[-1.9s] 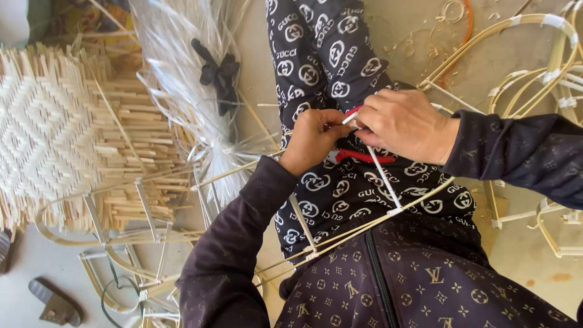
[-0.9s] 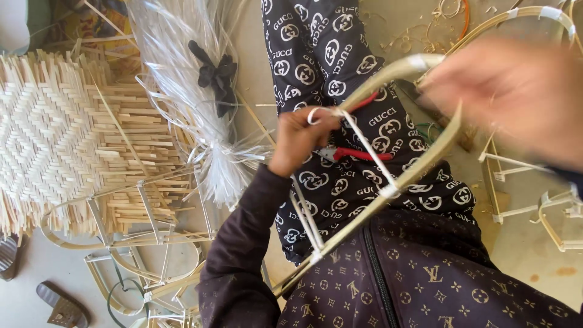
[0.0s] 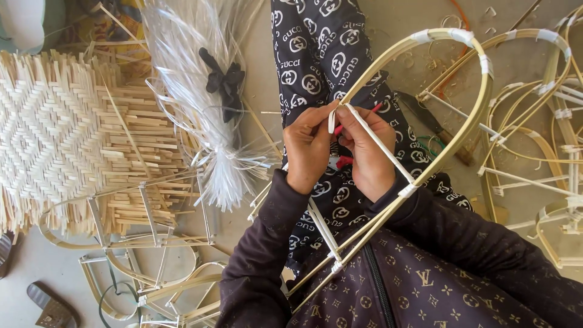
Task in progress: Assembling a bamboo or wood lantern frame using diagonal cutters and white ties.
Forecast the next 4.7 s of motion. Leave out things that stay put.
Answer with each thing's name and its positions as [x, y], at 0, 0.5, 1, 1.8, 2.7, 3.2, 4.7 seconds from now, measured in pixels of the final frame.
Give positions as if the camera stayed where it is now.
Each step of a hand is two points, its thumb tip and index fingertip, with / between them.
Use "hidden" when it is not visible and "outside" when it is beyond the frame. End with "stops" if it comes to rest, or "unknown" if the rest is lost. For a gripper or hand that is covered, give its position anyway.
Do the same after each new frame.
U-shaped bamboo lantern frame with white crossbars: [366, 171] [365, 176] [373, 180] [367, 184] [369, 194] [371, 210] [355, 214]
thin white tie strip: [332, 118] [327, 120] [344, 121] [335, 127] [355, 131] [359, 139] [355, 160]
left hand: [330, 115]/[337, 99] [339, 119]/[342, 106] [348, 122]/[353, 107] [342, 128]/[345, 116] [346, 139]/[355, 120] [343, 147]/[348, 132] [353, 168]/[353, 155]
right hand: [345, 110]/[338, 114] [349, 115]/[349, 115] [356, 123]/[358, 120] [349, 127]/[351, 127] [356, 150]/[354, 126] [384, 156]/[398, 167] [366, 171]/[361, 153]

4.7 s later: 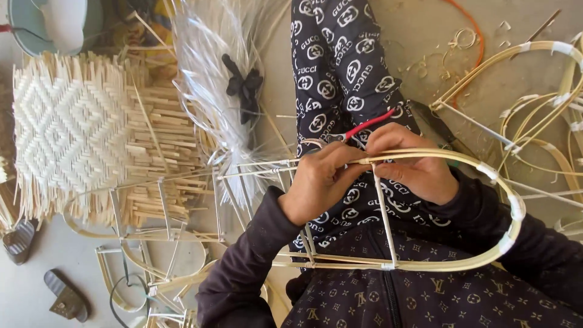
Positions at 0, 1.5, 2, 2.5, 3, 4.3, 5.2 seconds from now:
U-shaped bamboo lantern frame with white crossbars: [364, 214] [368, 221] [364, 221] [361, 221] [356, 221] [353, 222] [355, 210]
thin white tie strip: [366, 161] hidden [377, 156] [384, 125] [374, 180] hidden [373, 165]
left hand: [364, 169]/[364, 157] [369, 178]/[376, 159] [364, 181]/[367, 164] [365, 185]/[360, 173] [367, 186]/[363, 165] [359, 181]/[364, 161] [358, 164]/[372, 151]
right hand: [376, 173]/[372, 155] [369, 179]/[359, 170] [370, 159]/[386, 151] [393, 115]/[401, 90] [392, 183]/[377, 168] [387, 193]/[407, 180] [405, 184]/[403, 177]

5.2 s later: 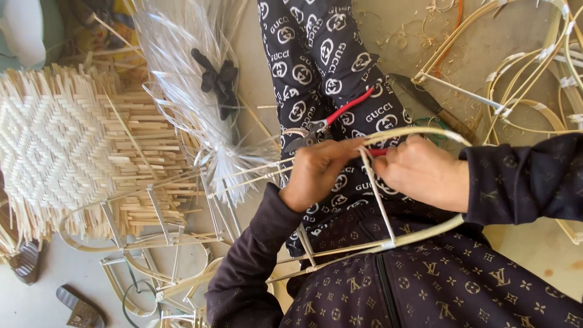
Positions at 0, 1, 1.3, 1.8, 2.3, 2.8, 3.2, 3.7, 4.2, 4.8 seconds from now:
U-shaped bamboo lantern frame with white crossbars: [351, 202] [334, 180] [269, 162] [251, 160] [268, 170] [315, 156] [329, 156] [363, 167] [342, 207] [258, 120]
thin white tie strip: [366, 153] [340, 107] [292, 76] [278, 74] [284, 109] [286, 132] [290, 68] [328, 84] [368, 137] [376, 117]
left hand: [349, 155]/[362, 140] [321, 111]/[327, 90] [266, 93]/[278, 56] [252, 75]/[266, 51] [253, 83]/[290, 82] [329, 110]/[338, 97] [309, 67]/[329, 49] [357, 91]/[370, 68] [361, 166]/[364, 156] [333, 162]/[346, 145]
right hand: [400, 170]/[398, 163] [348, 124]/[351, 134] [321, 80]/[317, 108] [297, 95]/[291, 121] [301, 132]/[289, 153] [302, 137]/[288, 163] [401, 120]/[379, 116] [467, 117]/[454, 59] [361, 135]/[361, 130] [358, 133]/[359, 133]

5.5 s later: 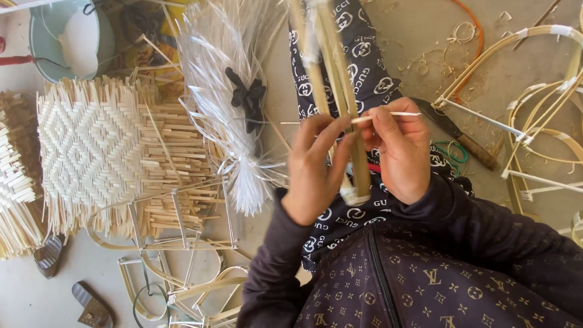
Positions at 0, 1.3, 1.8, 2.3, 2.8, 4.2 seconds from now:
U-shaped bamboo lantern frame with white crossbars: [332, 91] [307, 121] [300, 118] [300, 121] stops
thin white tie strip: [383, 116] [316, 160] [298, 155] [294, 157] [293, 156] [314, 153]
left hand: [353, 141]/[352, 124] [312, 173]/[310, 153] [302, 175]/[304, 157] [304, 173]/[304, 159] [304, 173]/[302, 160] [306, 173]/[309, 160]
right hand: [382, 115]/[379, 118] [328, 168]/[322, 159] [305, 160]/[300, 150] [301, 162]/[302, 151] [299, 162]/[298, 153] [331, 150]/[331, 142]

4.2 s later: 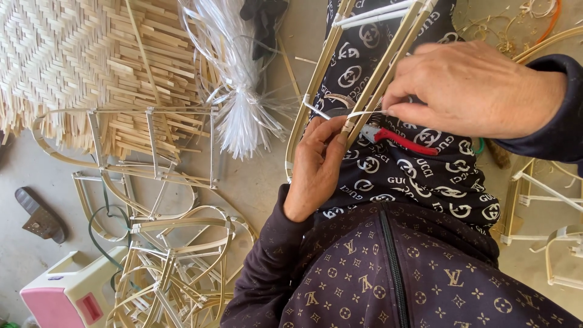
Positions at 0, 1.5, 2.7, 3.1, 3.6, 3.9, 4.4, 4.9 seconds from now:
thin white tie strip: [363, 113] [338, 103] [337, 106] [339, 106] [341, 107] [348, 108] [346, 107] [342, 108]
right hand: [388, 115]/[388, 104] [346, 120]/[354, 110] [342, 120]/[351, 109] [345, 126]/[354, 112] [344, 124]/[355, 113] [357, 127]/[362, 116] [347, 120]/[354, 109] [350, 119]/[355, 109]

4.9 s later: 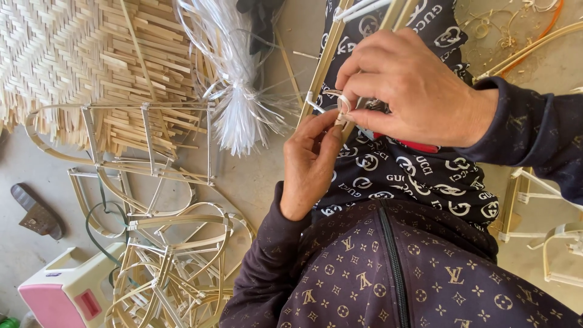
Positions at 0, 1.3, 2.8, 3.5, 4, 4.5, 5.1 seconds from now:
U-shaped bamboo lantern frame with white crossbars: [351, 66] [357, 68] [358, 67] [355, 67] [354, 69] [355, 70] [362, 72]
thin white tie strip: [343, 106] [341, 102] [340, 114] [341, 117] [342, 116] [341, 127] [352, 119]
left hand: [338, 130]/[342, 112] [342, 132]/[348, 113] [340, 133]/[348, 116] [337, 134]/[341, 116] [340, 134]/[343, 114] [344, 134]/[351, 124] [353, 140]/[358, 122]
right hand: [352, 116]/[357, 106] [350, 115]/[362, 109] [346, 123]/[323, 105] [343, 114]/[338, 102] [347, 122]/[338, 106] [351, 126]/[348, 116] [374, 111]/[345, 100]

